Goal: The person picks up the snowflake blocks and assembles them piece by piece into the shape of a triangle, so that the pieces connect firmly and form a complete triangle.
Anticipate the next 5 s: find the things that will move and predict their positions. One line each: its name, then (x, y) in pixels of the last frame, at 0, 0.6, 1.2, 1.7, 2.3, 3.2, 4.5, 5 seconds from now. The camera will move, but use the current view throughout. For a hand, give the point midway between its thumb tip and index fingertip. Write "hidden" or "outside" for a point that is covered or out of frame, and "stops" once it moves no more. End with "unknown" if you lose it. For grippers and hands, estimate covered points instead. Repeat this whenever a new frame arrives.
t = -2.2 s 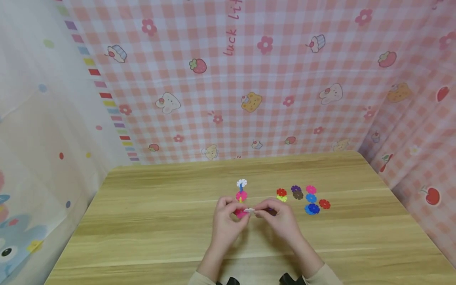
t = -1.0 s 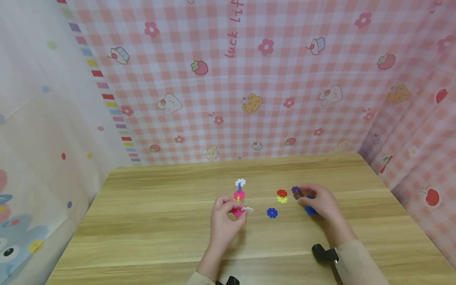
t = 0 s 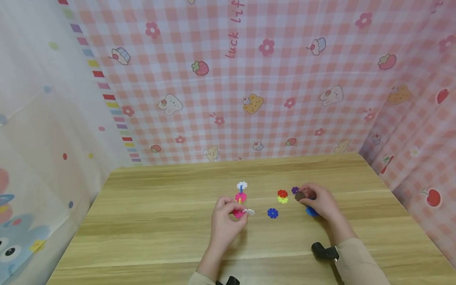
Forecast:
brown snowflake block: (300, 196) (293, 196) (260, 211) (260, 213) (258, 213) (256, 216) stops
left hand: (244, 210) (245, 210) (245, 209) (246, 210) (248, 209) (256, 213) (251, 212) (251, 212)
right hand: (296, 192) (289, 193) (259, 208) (258, 210) (257, 209) (258, 212) (319, 198) (322, 201)

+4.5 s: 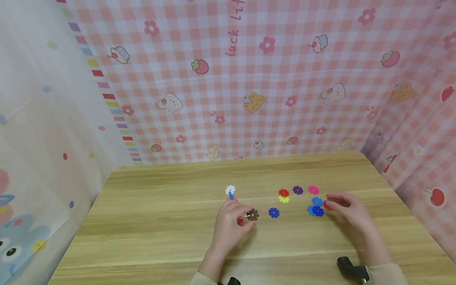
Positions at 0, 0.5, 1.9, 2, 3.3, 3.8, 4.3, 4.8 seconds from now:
red snowflake block: (328, 205) (328, 205) (329, 207) (331, 206) (271, 213) (265, 213) (262, 214) (260, 212)
right hand: (321, 197) (324, 200) (321, 203) (323, 203) (270, 207) (265, 207) stops

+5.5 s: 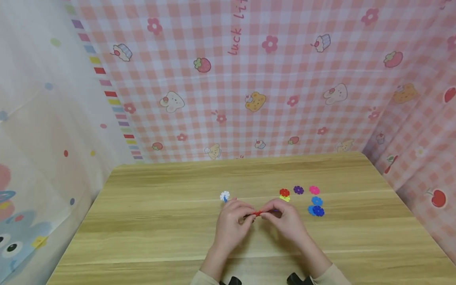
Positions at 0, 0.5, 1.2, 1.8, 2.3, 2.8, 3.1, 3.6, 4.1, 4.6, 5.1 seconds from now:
light blue snowflake block: (317, 201) (317, 201) (317, 201) (317, 200) (321, 199) (301, 203) (276, 210) (267, 213) stops
right hand: (259, 210) (269, 203) (307, 192) (311, 197) (316, 193) (298, 196) (276, 203) (265, 207) stops

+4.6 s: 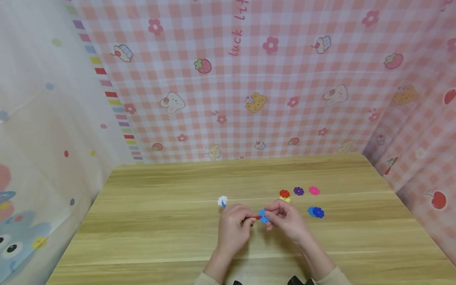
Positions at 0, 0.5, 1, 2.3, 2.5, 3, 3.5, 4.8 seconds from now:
multicolored snowflake block chain: (228, 211) (229, 206) (240, 200) (222, 204) (220, 205) stops
brown snowflake block: (251, 222) (249, 216) (257, 210) (243, 219) (240, 218) stops
red snowflake block: (256, 217) (257, 214) (266, 209) (249, 216) (247, 214) stops
light blue snowflake block: (264, 215) (267, 213) (274, 209) (256, 216) (254, 215) stops
red snowflake block: (284, 193) (284, 193) (284, 193) (284, 193) (284, 193) (284, 193) (284, 194) (263, 211)
left hand: (253, 213) (250, 210) (242, 204) (255, 213) (253, 212) stops
right hand: (263, 210) (263, 207) (272, 203) (267, 206) (283, 201) (285, 197) (280, 194) (260, 207)

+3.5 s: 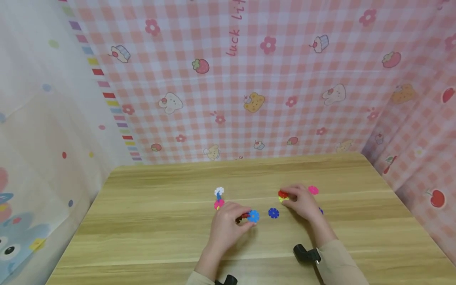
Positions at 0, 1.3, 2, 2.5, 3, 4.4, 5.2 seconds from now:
multicolored snowflake block chain: (219, 206) (216, 206) (214, 207) (213, 208) (227, 209) (226, 223) (226, 224)
brown snowflake block: (239, 219) (237, 218) (237, 219) (237, 219) (243, 214) (242, 231) (242, 234)
red snowflake block: (245, 215) (242, 214) (242, 214) (242, 214) (251, 211) (250, 228) (250, 234)
light blue snowflake block: (253, 216) (250, 215) (249, 214) (250, 214) (260, 210) (257, 223) (258, 232)
red snowflake block: (283, 194) (261, 211) (258, 214) (258, 213) (268, 207) (265, 219) (266, 232)
left hand: (251, 213) (248, 212) (248, 211) (248, 210) (235, 200) (220, 199) (222, 200)
right hand: (279, 193) (259, 207) (258, 211) (257, 211) (266, 205) (264, 216) (309, 206)

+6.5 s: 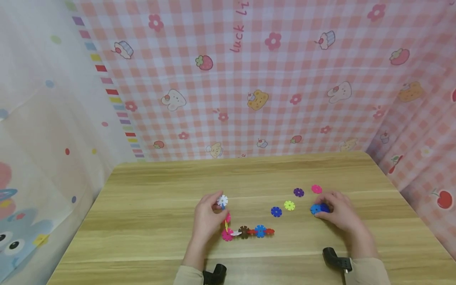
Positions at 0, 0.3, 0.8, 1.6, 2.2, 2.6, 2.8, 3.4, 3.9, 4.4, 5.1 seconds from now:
light blue snowflake block: (316, 209) (309, 202) (257, 202) (235, 200) (235, 202) (234, 205) stops
left hand: (224, 198) (225, 198) (225, 199) (227, 197) (225, 198) (225, 200) (227, 198) (231, 202) stops
right hand: (310, 205) (303, 197) (257, 198) (236, 197) (235, 200) (234, 201) (234, 200) (233, 201) (262, 202) (272, 208) (269, 203)

